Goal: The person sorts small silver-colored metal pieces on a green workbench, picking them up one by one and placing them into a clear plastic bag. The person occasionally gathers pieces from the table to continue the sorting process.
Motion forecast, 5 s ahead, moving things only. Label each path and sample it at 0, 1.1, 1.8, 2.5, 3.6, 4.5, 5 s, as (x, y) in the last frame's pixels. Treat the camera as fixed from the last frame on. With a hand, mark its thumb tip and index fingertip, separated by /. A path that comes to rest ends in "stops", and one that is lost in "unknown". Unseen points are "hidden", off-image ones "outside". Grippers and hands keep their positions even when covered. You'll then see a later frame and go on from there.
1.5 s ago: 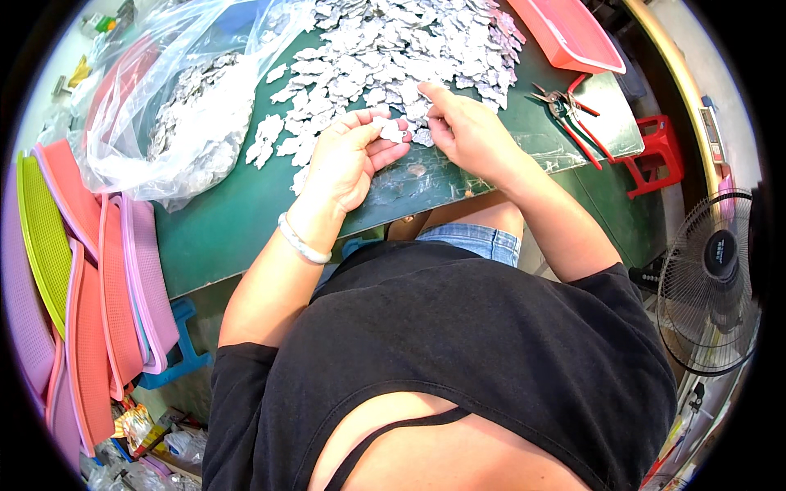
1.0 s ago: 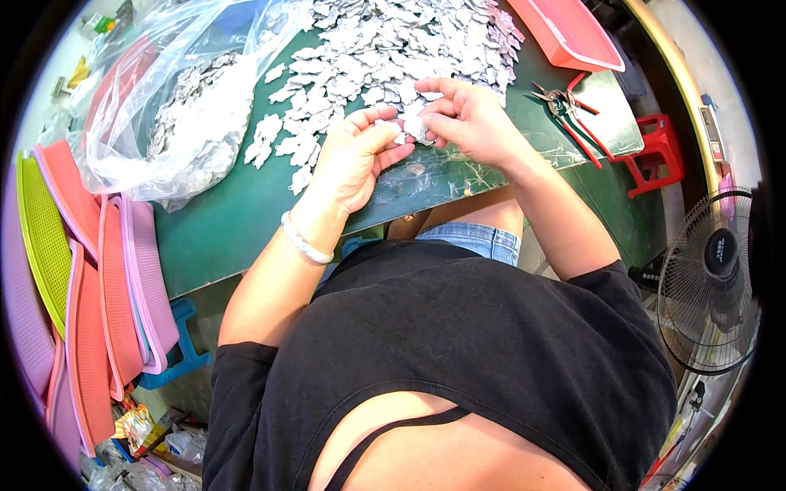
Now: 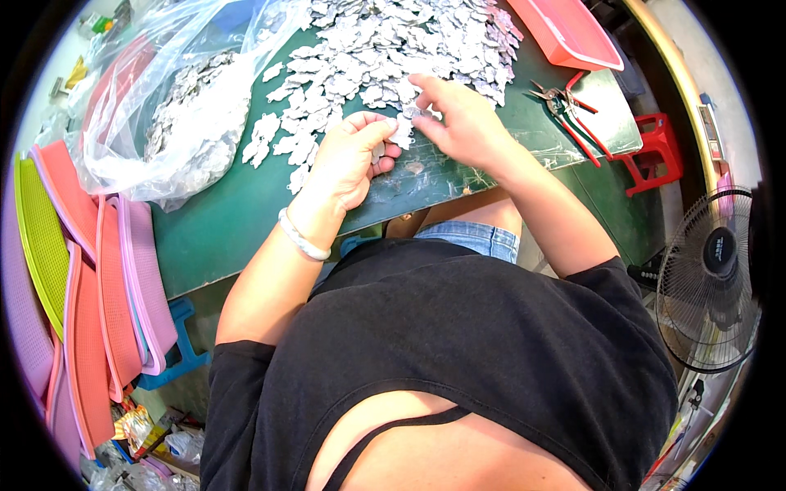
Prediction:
handful of silver metal pieces: (378, 151) (372, 143) (373, 137) (382, 137) (380, 137) (377, 134) (383, 137)
left hand: (391, 121)/(390, 124) (377, 109)/(379, 108) (376, 112)/(379, 107) (385, 112)/(389, 112) (385, 111)/(386, 107) (376, 108)/(380, 98) (393, 108)/(390, 102)
right hand: (422, 115)/(415, 78) (418, 90)/(414, 62) (440, 88)/(438, 56) (452, 106)/(439, 75) (446, 110)/(437, 78) (428, 78)/(417, 48) (427, 87)/(414, 59)

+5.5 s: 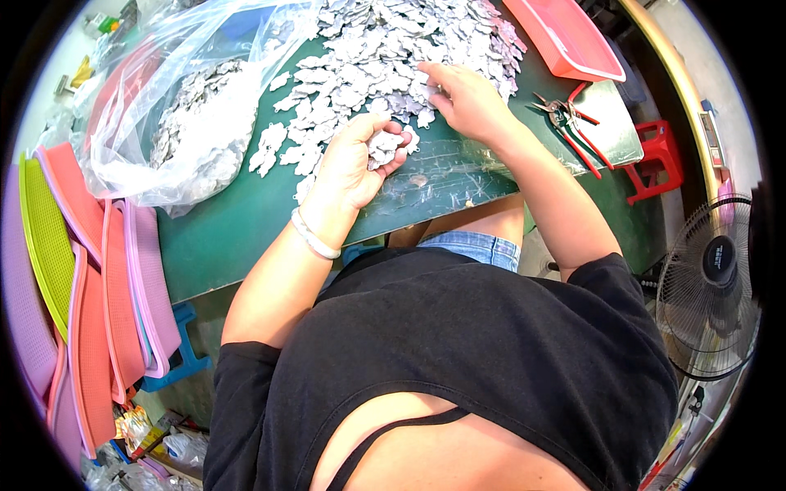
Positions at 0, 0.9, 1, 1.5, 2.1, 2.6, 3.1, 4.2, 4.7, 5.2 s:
handful of silver metal pieces: (383, 149) (392, 151) (388, 149) (379, 146) (302, 104) hidden hidden hidden hidden hidden
handful of silver metal pieces: hidden hidden hidden hidden hidden hidden hidden (393, 139) (408, 147) (403, 146)
left hand: (383, 118)/(385, 117) (396, 117)/(393, 115) (392, 115)/(390, 115) (374, 114)/(386, 113) (305, 58)/(304, 64) (237, 56)/(235, 44) (394, 143)/(395, 139) (396, 119)/(399, 112) (413, 127)/(414, 125) (409, 116)/(410, 117)
right hand: (436, 93)/(424, 68) (419, 115)/(401, 88) (429, 87)/(419, 56) (435, 95)/(426, 68) (455, 103)/(438, 69) (448, 99)/(433, 74) (442, 102)/(418, 78) (461, 113)/(452, 76) (453, 101)/(445, 68) (434, 110)/(425, 82)

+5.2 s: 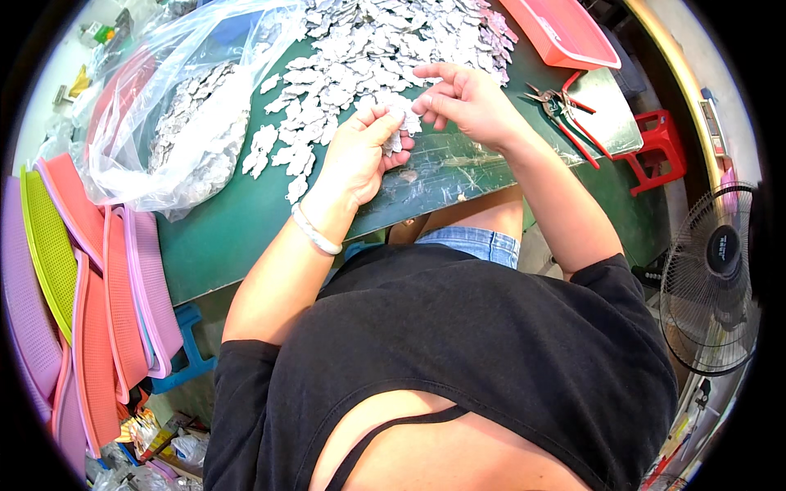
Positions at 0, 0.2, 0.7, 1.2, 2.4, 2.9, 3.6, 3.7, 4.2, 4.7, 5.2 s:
handful of silver metal pieces: (393, 142) (380, 146) (364, 153) (365, 154) (379, 155) (360, 155) (348, 149) (354, 149) (349, 144) (367, 152) (347, 148)
left hand: (398, 112)/(400, 113) (382, 118)/(385, 120) (368, 132)/(365, 121) (368, 129)/(367, 121) (387, 127)/(385, 122) (365, 131)/(362, 122) (352, 123)/(353, 114) (359, 122)/(359, 111) (351, 118)/(352, 114) (372, 121)/(371, 115) (344, 123)/(349, 113)
right hand: (423, 105)/(414, 77) (424, 115)/(408, 75) (416, 120)/(394, 85) (411, 118)/(390, 93) (415, 121)/(402, 87) (406, 131)/(400, 98) (400, 91)/(394, 64) (397, 91)/(391, 69) (408, 107)/(392, 75) (400, 101)/(390, 80) (394, 109)/(383, 77)

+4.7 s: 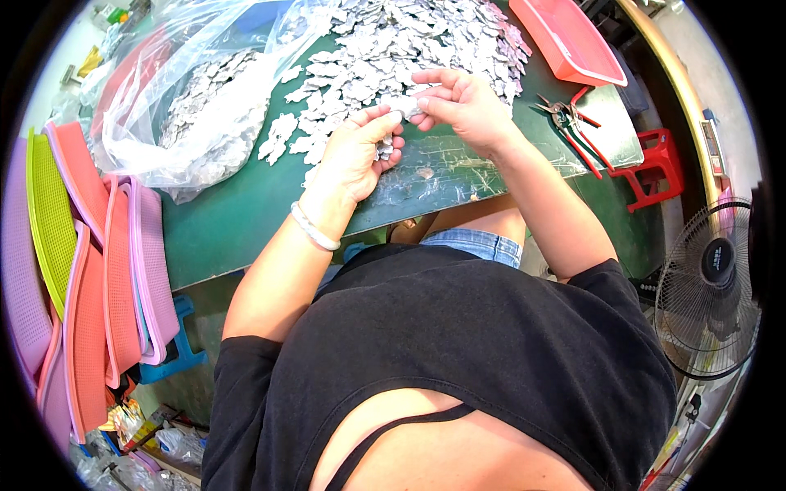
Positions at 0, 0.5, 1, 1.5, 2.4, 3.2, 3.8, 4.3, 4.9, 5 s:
handful of silver metal pieces: (384, 147) (366, 142) (367, 142) (373, 143) (319, 118) hidden hidden hidden hidden hidden
handful of silver metal pieces: hidden hidden hidden hidden hidden (383, 119) (325, 150) (320, 154) (302, 161) (302, 162)
left hand: (393, 117)/(391, 113) (366, 117)/(370, 108) (373, 115)/(369, 109) (379, 116)/(377, 115) (319, 81)/(317, 83) (372, 122)/(375, 118) (321, 133)/(324, 125) (315, 138)/(316, 133) (300, 140)/(304, 131) (300, 140)/(305, 131)
right hand: (421, 101)/(411, 81) (412, 109)/(404, 77) (419, 102)/(412, 75) (414, 113)/(406, 81) (397, 112)/(380, 82) (403, 112)/(392, 85) (382, 121)/(358, 95) (346, 111)/(323, 86) stops

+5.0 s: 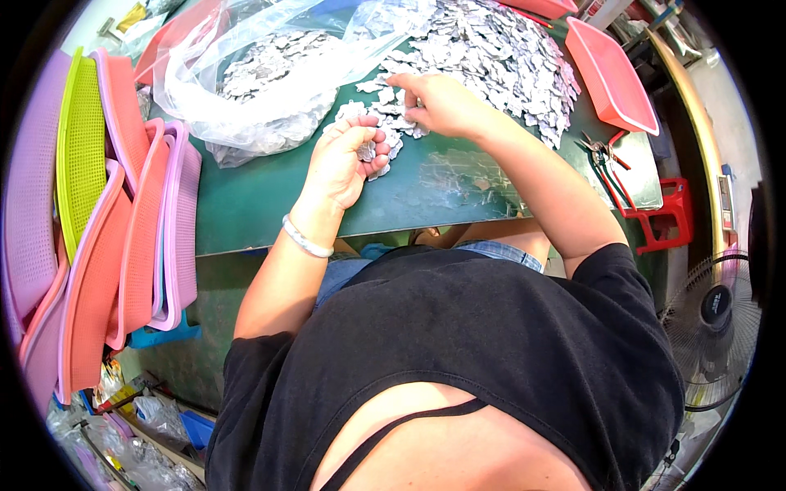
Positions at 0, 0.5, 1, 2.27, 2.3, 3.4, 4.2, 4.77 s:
handful of silver metal pieces: (366, 151) (367, 148) (367, 146) (374, 148) (373, 148) (336, 80) hidden hidden
handful of silver metal pieces: hidden hidden hidden hidden hidden hidden (399, 116) (401, 134)
left hand: (368, 130)/(374, 123) (372, 129)/(376, 122) (366, 123)/(366, 124) (377, 121)/(381, 118) (374, 120)/(378, 117) (340, 48)/(336, 54) (381, 108)/(388, 108) (402, 133)/(399, 117)
right hand: (411, 110)/(391, 83) (420, 113)/(398, 80) (411, 122)/(393, 98) (421, 120)/(412, 91) (425, 123)/(417, 91) (414, 116)/(402, 83) (422, 93)/(414, 69) (434, 109)/(422, 80)

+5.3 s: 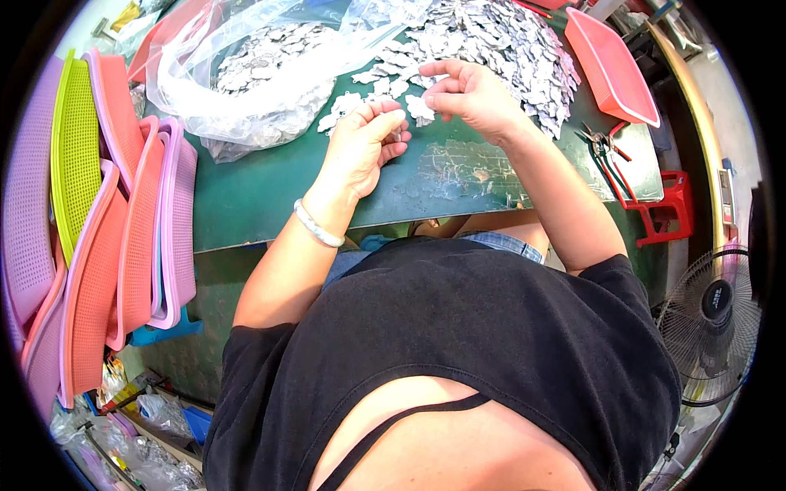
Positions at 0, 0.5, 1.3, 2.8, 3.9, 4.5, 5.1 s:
handful of silver metal pieces: (397, 130) (388, 131) (387, 140) (408, 149) (354, 153) (341, 168) (349, 169)
left hand: (399, 113)/(399, 109) (385, 111)/(391, 110) (392, 115)/(391, 114) (415, 120)/(416, 122) (352, 137)/(355, 123) (342, 147)/(348, 138) (352, 141)/(352, 146)
right hand: (428, 101)/(421, 76) (435, 93)/(425, 73) (426, 114)/(413, 86) (450, 122)/(439, 95) (415, 120)/(403, 89) (400, 134)/(379, 115) (411, 141)/(382, 116)

